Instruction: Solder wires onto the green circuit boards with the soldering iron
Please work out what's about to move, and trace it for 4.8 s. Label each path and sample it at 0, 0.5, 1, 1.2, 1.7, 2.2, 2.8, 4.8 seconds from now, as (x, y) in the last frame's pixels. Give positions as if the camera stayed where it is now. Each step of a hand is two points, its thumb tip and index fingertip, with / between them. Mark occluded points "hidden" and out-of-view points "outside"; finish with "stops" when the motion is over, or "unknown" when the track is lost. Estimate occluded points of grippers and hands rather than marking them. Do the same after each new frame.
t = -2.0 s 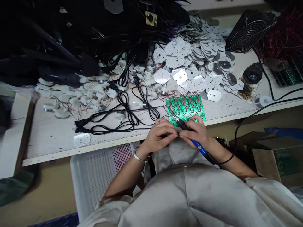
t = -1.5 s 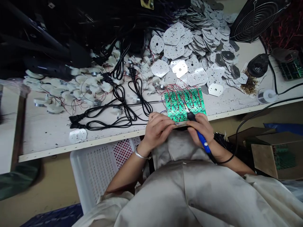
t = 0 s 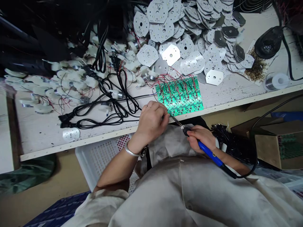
blue soldering iron: hidden (201, 146) (205, 145) (206, 145) (207, 141) (205, 137) (202, 138) hidden

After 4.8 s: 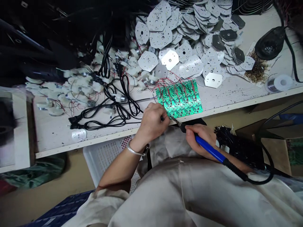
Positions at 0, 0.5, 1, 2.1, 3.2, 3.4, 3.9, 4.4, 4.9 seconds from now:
blue soldering iron: hidden hidden hidden (208, 125) (201, 121) (202, 121) (202, 119) (205, 121) (210, 134)
bundled black power cord: (128, 98) (128, 97) (128, 97) (124, 95) stops
bundled black power cord: hidden hidden hidden hidden (96, 87) (103, 105) (100, 108) (103, 109) (100, 107)
left hand: (165, 116)/(165, 120) (166, 116)/(166, 120) (165, 116)/(165, 120) (165, 117)/(166, 121) (84, 79)/(91, 80) (105, 106)/(107, 108) (160, 102)/(161, 102) (164, 110)/(164, 113) (163, 107)/(163, 110)

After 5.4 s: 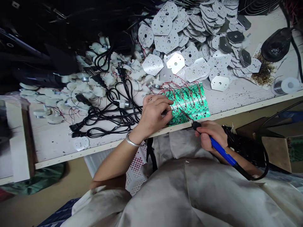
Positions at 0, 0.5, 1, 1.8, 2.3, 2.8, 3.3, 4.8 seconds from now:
blue soldering iron: (213, 143) (205, 141) (204, 144) (208, 146) (208, 146) (210, 146) (206, 144) (225, 125)
bundled black power cord: (107, 115) (108, 115) (107, 116) (107, 117) (107, 117) (108, 118) (110, 116) (114, 113)
right hand: (202, 133)/(196, 131) (194, 132)/(188, 129) (194, 134)/(187, 132) (198, 137)/(192, 134) (199, 136)/(192, 133) (199, 137)/(193, 134) (195, 135)/(189, 133) (217, 118)/(216, 110)

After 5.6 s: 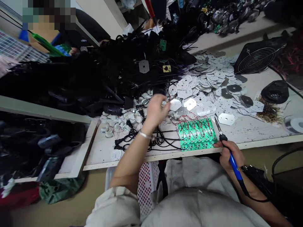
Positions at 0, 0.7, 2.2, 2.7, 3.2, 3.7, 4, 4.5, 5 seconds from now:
blue soldering iron: (231, 156) (232, 156) (206, 152) (205, 150) (204, 149) (229, 149) (227, 158) (210, 153) (207, 152)
bundled black power cord: (154, 123) (154, 132) (156, 138) (157, 137) (157, 137) (156, 134) (152, 128) stops
left hand: (170, 106)/(169, 103) (159, 134)/(163, 130) (190, 143)/(192, 143) (191, 143)/(193, 142) (190, 143)/(191, 142) (178, 118)/(178, 117) (184, 127)/(184, 129) stops
right hand: (223, 148)/(222, 143) (223, 148)/(223, 142) (194, 144)/(193, 144) (195, 143)/(192, 143) (194, 143)/(191, 142) (220, 141)/(217, 134) (215, 148)/(213, 144) (199, 144)/(195, 143) (196, 142)/(192, 141)

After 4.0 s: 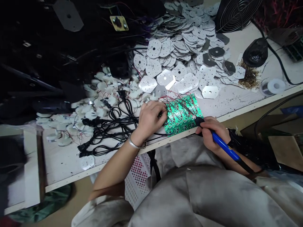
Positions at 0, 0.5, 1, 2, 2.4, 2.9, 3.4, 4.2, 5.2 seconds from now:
blue soldering iron: (216, 137) (197, 137) (194, 136) (199, 137) (201, 137) (201, 135) (200, 134) (222, 132) (211, 124)
right hand: (202, 129)/(200, 126) (184, 129)/(180, 129) (181, 128)/(176, 128) unknown

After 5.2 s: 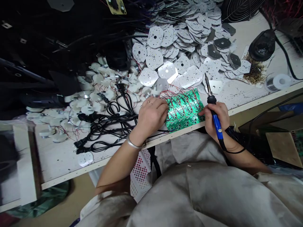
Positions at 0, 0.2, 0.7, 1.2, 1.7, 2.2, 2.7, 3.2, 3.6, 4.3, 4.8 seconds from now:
blue soldering iron: (215, 120) (215, 120) (214, 121) (215, 119) (214, 122) (212, 122) (212, 123) (210, 122) (219, 120) (216, 120) (221, 126)
bundled black power cord: hidden hidden hidden hidden hidden (98, 47) (95, 52) hidden (118, 106) (123, 106) (121, 108)
left hand: (167, 108)/(169, 110) (166, 108)/(167, 110) (175, 99)/(174, 102) (181, 97)/(175, 103) (177, 89)/(175, 89) (105, 35)/(108, 38) (103, 52)/(105, 39) unknown
right hand: (207, 110)/(207, 106) (205, 111)/(205, 107) (205, 112)/(204, 106) (206, 111)/(206, 105) (203, 112)/(206, 105) (202, 113)/(204, 107) (201, 114)/(205, 107) (202, 113)/(204, 109) (209, 111)/(211, 106) (206, 112)/(205, 107) (208, 118)/(208, 113)

